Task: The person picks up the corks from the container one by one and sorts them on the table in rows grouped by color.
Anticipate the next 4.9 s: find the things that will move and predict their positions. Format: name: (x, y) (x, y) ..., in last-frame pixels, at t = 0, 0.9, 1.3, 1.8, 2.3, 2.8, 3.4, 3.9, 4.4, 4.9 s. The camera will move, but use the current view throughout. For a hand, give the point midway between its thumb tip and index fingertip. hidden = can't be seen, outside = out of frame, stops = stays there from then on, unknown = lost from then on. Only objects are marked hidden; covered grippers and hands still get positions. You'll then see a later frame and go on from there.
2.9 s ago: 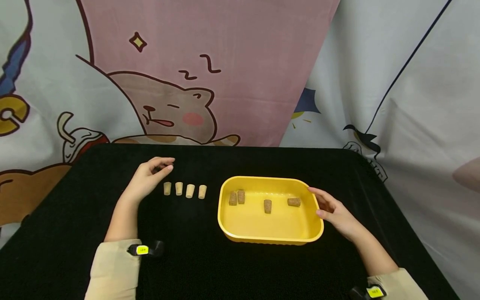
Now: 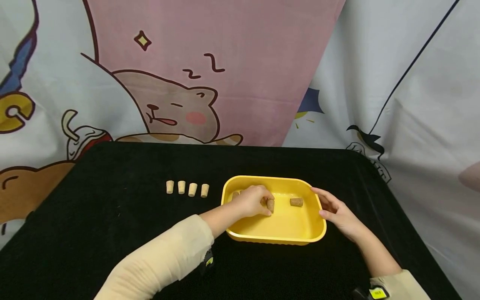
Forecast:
dark brown cork: (271, 205) (268, 198) (252, 194) (223, 191) (205, 193) (201, 203) (200, 208) stops
left hand: (278, 209) (277, 199) (260, 195) (230, 193) (212, 194) (208, 205) (207, 209) (207, 211) (208, 206) (220, 199)

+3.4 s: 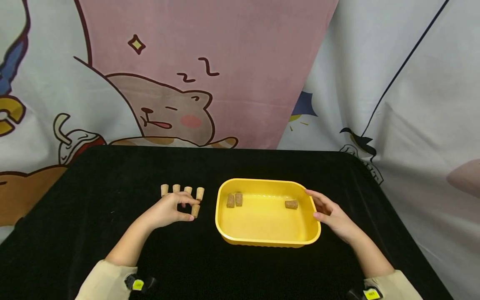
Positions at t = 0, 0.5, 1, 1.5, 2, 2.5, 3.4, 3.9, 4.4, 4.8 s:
left hand: (202, 212) (202, 214) (203, 209) (215, 202) (247, 207) (277, 207) (299, 205) stops

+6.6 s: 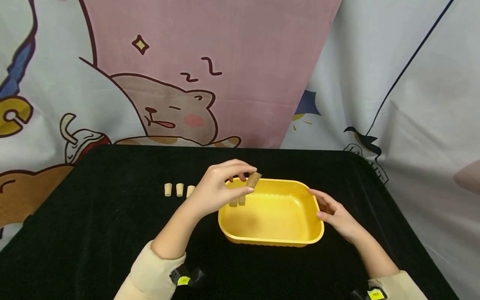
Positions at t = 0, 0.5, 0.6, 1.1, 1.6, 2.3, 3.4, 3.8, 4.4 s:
dark brown cork: (253, 180) (216, 190) (210, 191) (191, 196) (188, 204) (186, 208) stops
left hand: (260, 182) (222, 193) (216, 193) (198, 199) (193, 207) (191, 211) (193, 204) (206, 201) (228, 202)

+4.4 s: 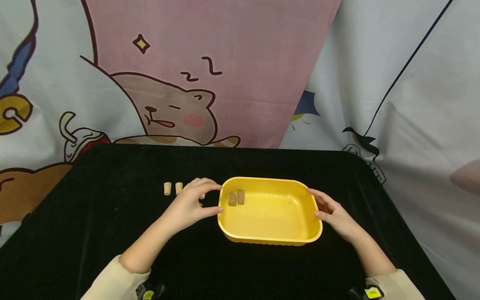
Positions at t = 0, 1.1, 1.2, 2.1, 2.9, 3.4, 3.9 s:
dark brown cork: (241, 197) (241, 197) (241, 197) (241, 197) (245, 195) (244, 187) (236, 187)
left hand: (228, 201) (247, 194) (248, 194) (248, 200) (251, 197) (250, 189) (242, 189)

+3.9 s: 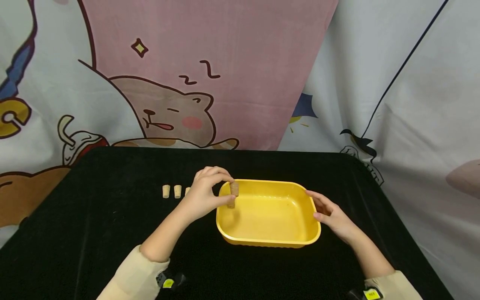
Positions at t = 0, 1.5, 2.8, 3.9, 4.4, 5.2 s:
dark brown cork: (234, 189) (177, 203) (174, 208) hidden hidden (174, 209)
left hand: (240, 191) (181, 204) (178, 207) (221, 195) (232, 197) (239, 200)

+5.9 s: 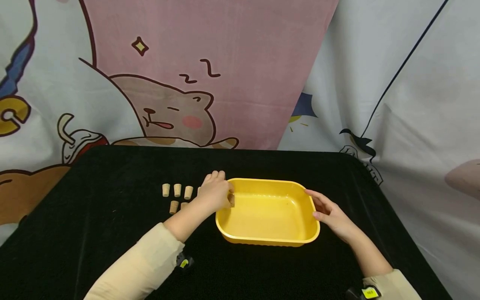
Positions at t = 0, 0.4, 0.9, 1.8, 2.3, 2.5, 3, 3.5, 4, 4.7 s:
dark brown cork: (232, 200) (232, 200) (234, 199) (236, 194) (234, 186) (232, 187) (219, 188) (202, 197) (181, 200) (165, 203)
left hand: (238, 201) (236, 202) (240, 203) (243, 198) (240, 190) (237, 190) (225, 193) (208, 200) (186, 204) (171, 207)

